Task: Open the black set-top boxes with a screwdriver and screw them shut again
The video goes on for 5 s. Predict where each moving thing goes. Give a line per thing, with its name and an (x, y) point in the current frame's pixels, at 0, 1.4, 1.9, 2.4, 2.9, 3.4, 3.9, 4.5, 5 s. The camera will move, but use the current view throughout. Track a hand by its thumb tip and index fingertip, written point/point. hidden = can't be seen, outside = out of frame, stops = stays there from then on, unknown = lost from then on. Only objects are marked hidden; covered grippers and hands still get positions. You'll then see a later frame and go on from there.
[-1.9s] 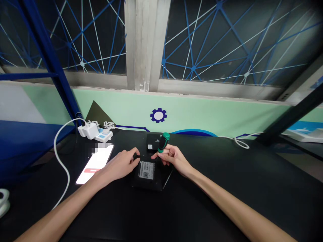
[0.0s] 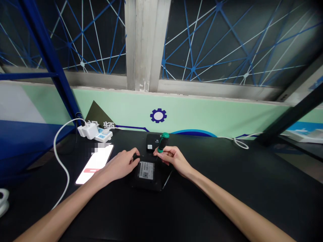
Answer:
green and black screwdriver: (161, 148) (161, 148) (161, 147) (161, 147) (161, 146) (170, 143) (169, 143) (160, 148) (160, 147)
right hand: (157, 154)/(154, 156) (157, 153)/(154, 155) (157, 152)/(153, 151) (157, 151)/(155, 151) (158, 152)/(157, 154) (162, 145)/(160, 146) (163, 148)/(162, 150) (154, 155)/(160, 155) (156, 153)/(159, 156)

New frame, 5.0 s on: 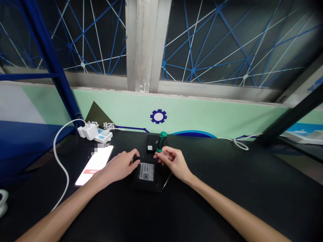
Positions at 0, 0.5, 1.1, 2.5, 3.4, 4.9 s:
green and black screwdriver: (160, 148) (166, 144) (163, 148) stops
right hand: (156, 154)/(159, 157) (161, 149)/(162, 154) (155, 156)/(162, 156) stops

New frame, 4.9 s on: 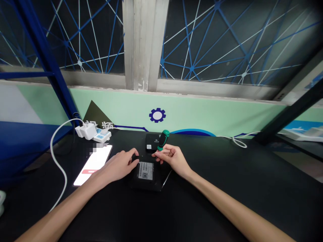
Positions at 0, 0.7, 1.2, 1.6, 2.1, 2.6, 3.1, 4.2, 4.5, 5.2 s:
green and black screwdriver: (161, 146) (161, 146) (163, 144) (171, 147) (167, 156) (165, 157) (170, 155) (173, 156) stops
left hand: (139, 160)/(138, 158) (140, 160)/(139, 158) (139, 160)/(139, 158) (140, 160)/(139, 158) (140, 160)/(139, 158) (139, 160)/(143, 157) (140, 162)/(132, 163) (138, 160)/(124, 178) stops
right hand: (155, 154)/(162, 155) (157, 152)/(155, 153) (159, 150)/(157, 152) (161, 148)/(159, 149) (159, 151)/(156, 157) (156, 154)/(157, 159) (162, 149)/(163, 158) (167, 148)/(166, 159) (169, 148)/(169, 156) (163, 146)/(168, 156)

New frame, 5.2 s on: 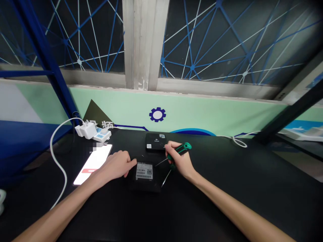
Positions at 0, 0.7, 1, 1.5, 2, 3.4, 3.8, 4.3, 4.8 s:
green and black screwdriver: (174, 155) (160, 149) (160, 149) (161, 149) (161, 149) (161, 150) (161, 149) (162, 151) (158, 150)
thin green-handled screwdriver: (170, 171) (170, 171) (170, 171) (170, 171) (171, 172) (173, 182) stops
left hand: (137, 160)/(124, 177) (138, 160)/(124, 177) (138, 160)/(124, 177) (139, 160)/(124, 177) (139, 160)/(124, 177) (138, 159)/(134, 157) stops
right hand: (163, 145)/(169, 156) (155, 152)/(153, 153) (155, 151)/(154, 151) (168, 157)/(165, 156) (169, 161)/(170, 165) (153, 162)/(157, 164) (153, 161)/(154, 164) (154, 159)/(153, 163) (154, 159)/(156, 163)

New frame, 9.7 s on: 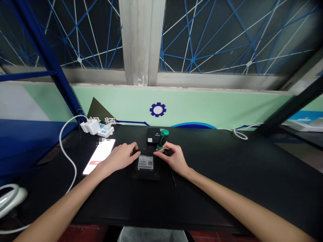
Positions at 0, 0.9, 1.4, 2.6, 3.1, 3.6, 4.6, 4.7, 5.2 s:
left hand: (140, 152)/(137, 151) (141, 152)/(137, 153) (135, 153)/(134, 149) (120, 147)/(127, 140) (116, 152)/(124, 147) (118, 152)/(125, 146) (119, 152)/(124, 145) (120, 153)/(125, 145) (119, 152)/(122, 144)
right hand: (154, 153)/(160, 155) (159, 148)/(157, 153) (158, 150)/(157, 155) (156, 151)/(158, 155) (156, 150)/(156, 154) (153, 153)/(158, 154) stops

